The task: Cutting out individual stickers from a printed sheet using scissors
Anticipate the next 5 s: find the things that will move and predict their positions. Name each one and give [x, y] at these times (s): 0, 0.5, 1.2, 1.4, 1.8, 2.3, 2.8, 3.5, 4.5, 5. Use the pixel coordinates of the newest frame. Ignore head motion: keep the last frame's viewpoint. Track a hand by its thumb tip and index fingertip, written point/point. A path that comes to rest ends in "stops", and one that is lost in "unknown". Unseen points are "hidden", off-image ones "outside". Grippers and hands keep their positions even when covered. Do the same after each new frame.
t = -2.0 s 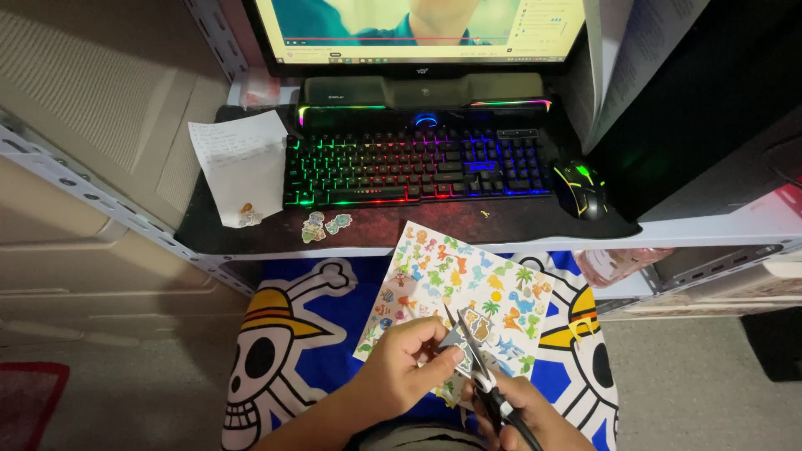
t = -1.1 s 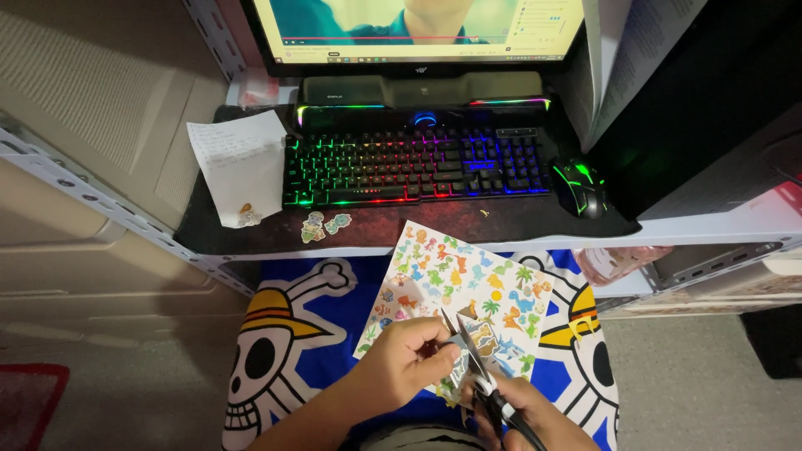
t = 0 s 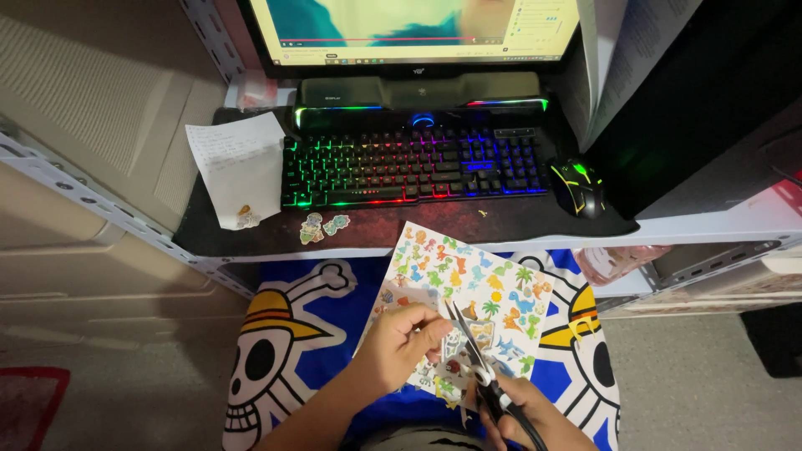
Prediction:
black and white scissors: [485, 375] [485, 369] [473, 374] [465, 372] [458, 371] stops
small grey-blue sticker piece: [454, 341] [452, 333] [445, 325] [444, 327] [441, 325] [438, 326] [437, 325] stops
left hand: [447, 330]/[446, 339] [445, 332]/[447, 333] [444, 337]/[426, 308] [445, 344]/[425, 313] [444, 341]/[425, 312] [441, 342]/[427, 315] [437, 341]/[423, 312] [440, 337]/[417, 310] stops
right hand: [511, 417]/[467, 405] [507, 407]/[475, 407] [486, 426]/[446, 384] [490, 430]/[442, 383] [481, 429]/[436, 360] [485, 427]/[434, 362] [484, 424]/[436, 358] [492, 427]/[428, 381] [488, 426]/[431, 386] [491, 423]/[427, 388]

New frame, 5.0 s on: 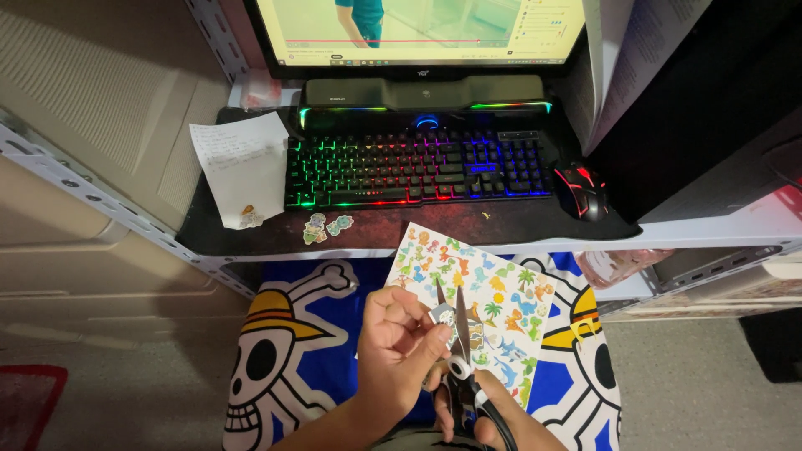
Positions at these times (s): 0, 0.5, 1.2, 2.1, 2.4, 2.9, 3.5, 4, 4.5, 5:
left hand: [444, 338]/[417, 306] [444, 338]/[417, 309] [443, 338]/[419, 304] [444, 336]/[423, 303] [446, 342]/[422, 309] [446, 341]/[427, 312] [447, 342]/[434, 309] [450, 346]/[439, 312] stops
right hand: [494, 424]/[429, 389] [493, 423]/[427, 389] [492, 426]/[435, 379] [491, 425]/[437, 375] [496, 424]/[431, 389] [498, 424]/[432, 392] [495, 418]/[436, 394] [494, 422]/[435, 381] [495, 420]/[436, 391] [491, 424]/[436, 371]

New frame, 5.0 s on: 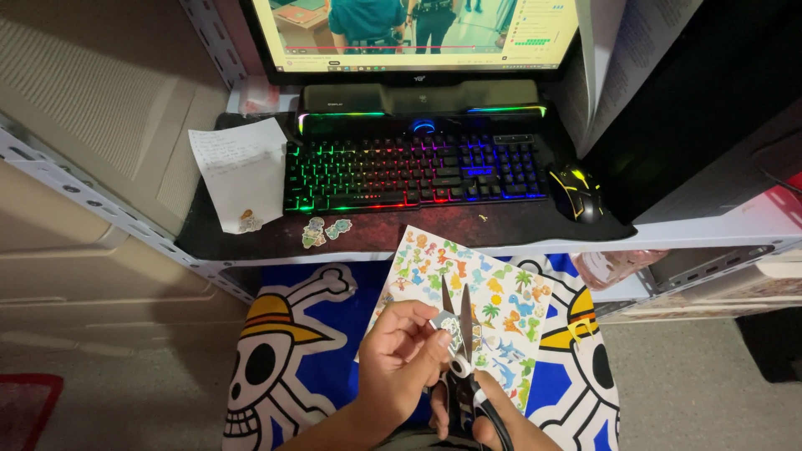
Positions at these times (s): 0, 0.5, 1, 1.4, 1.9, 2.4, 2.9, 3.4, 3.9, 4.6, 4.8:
small grey-blue sticker piece: [447, 327] [446, 327] [446, 325] [448, 327] [448, 326] [447, 329] [448, 332] [451, 337] [456, 342] stops
left hand: [443, 345]/[437, 316] [443, 344]/[434, 318] [442, 341]/[432, 313] [442, 341]/[433, 305] [442, 341]/[431, 306] [441, 344]/[435, 302] [445, 348]/[445, 314] [446, 347]/[443, 331] [452, 352]/[445, 349] [447, 346]/[443, 340] [449, 351]/[443, 343]
right hand: [487, 424]/[433, 374] [492, 424]/[432, 383] [494, 420]/[426, 389] [491, 426]/[430, 385] [494, 424]/[433, 385] [493, 428]/[432, 387] [492, 422]/[432, 384] [489, 425]/[432, 381] [493, 422]/[440, 397] [488, 423]/[436, 391] [486, 420]/[440, 381]

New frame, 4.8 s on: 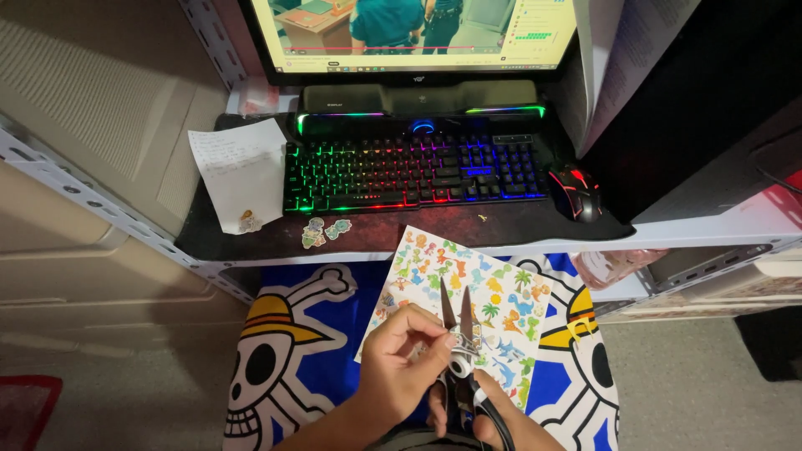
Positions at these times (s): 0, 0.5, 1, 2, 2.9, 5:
right hand: [486, 419]/[440, 380] [490, 417]/[434, 389] [489, 422]/[435, 396] [491, 427]/[448, 371] [486, 420]/[430, 382] [487, 424]/[433, 387]

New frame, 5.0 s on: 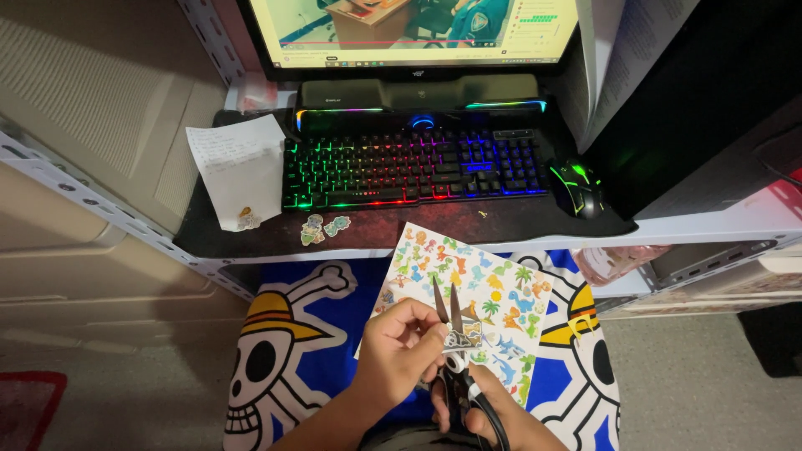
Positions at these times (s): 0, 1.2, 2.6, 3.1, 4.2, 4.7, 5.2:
black and white scissors: [456, 363] [456, 362] [485, 324] [484, 320] [490, 320] [470, 342] [461, 353]
small grey-blue sticker piece: [460, 340] [460, 339] [439, 363] hidden [441, 364] [421, 328] [425, 321]
left hand: [442, 348]/[441, 348] [442, 334]/[441, 334] [438, 376]/[443, 360] [443, 377]/[439, 362] [443, 371]/[446, 348] [422, 338]/[426, 319] [418, 326]/[420, 313]
right hand: [484, 415]/[431, 379] [480, 414]/[431, 392] [448, 380]/[448, 326] [446, 378]/[448, 324] [452, 373]/[460, 322] [463, 390]/[437, 352] [448, 417]/[431, 364]

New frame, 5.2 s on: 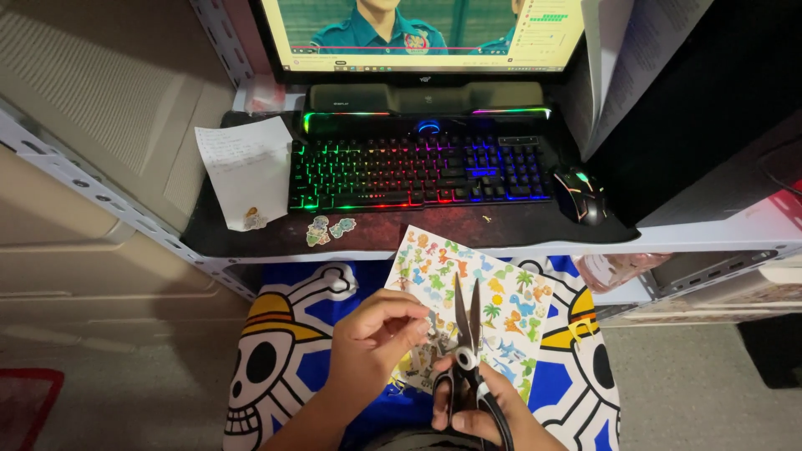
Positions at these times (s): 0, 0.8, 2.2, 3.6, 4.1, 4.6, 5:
small grey-blue sticker piece: [432, 326] [444, 330] [453, 336] [457, 341] [457, 342] [456, 342] [449, 335]
left hand: [425, 331]/[427, 317] [440, 328]/[438, 316] [454, 343]/[454, 318] [460, 343]/[454, 323] [460, 344]/[452, 325] [456, 343]/[450, 322] [452, 340]/[442, 310]
right hand: [453, 421]/[436, 369] [486, 419]/[431, 373] [480, 423]/[427, 364] [480, 415]/[430, 352] [482, 415]/[434, 356] stops

